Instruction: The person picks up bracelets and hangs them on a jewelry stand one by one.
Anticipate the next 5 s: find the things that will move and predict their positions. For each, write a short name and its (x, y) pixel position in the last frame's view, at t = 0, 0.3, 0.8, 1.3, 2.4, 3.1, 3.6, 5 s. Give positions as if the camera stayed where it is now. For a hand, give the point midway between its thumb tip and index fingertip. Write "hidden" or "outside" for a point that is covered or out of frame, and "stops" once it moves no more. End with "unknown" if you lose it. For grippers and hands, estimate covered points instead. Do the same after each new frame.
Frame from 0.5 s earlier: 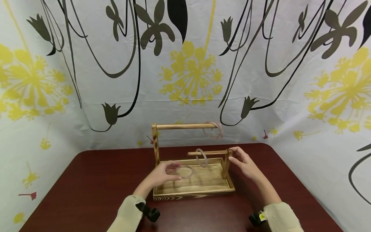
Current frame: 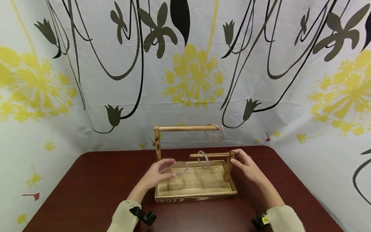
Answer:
pale translucent bangle bracelet: (180, 168) (179, 162) (182, 158) (186, 157) (195, 159) (197, 160) stops
left hand: (179, 167) (177, 163) (180, 158) (185, 158) (194, 162) (197, 163) (197, 162) (194, 164)

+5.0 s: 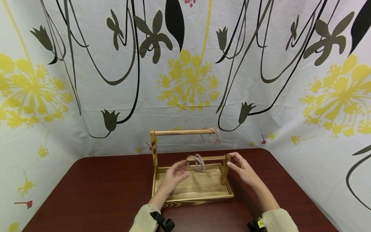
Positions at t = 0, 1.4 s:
left hand: (191, 167) (175, 167)

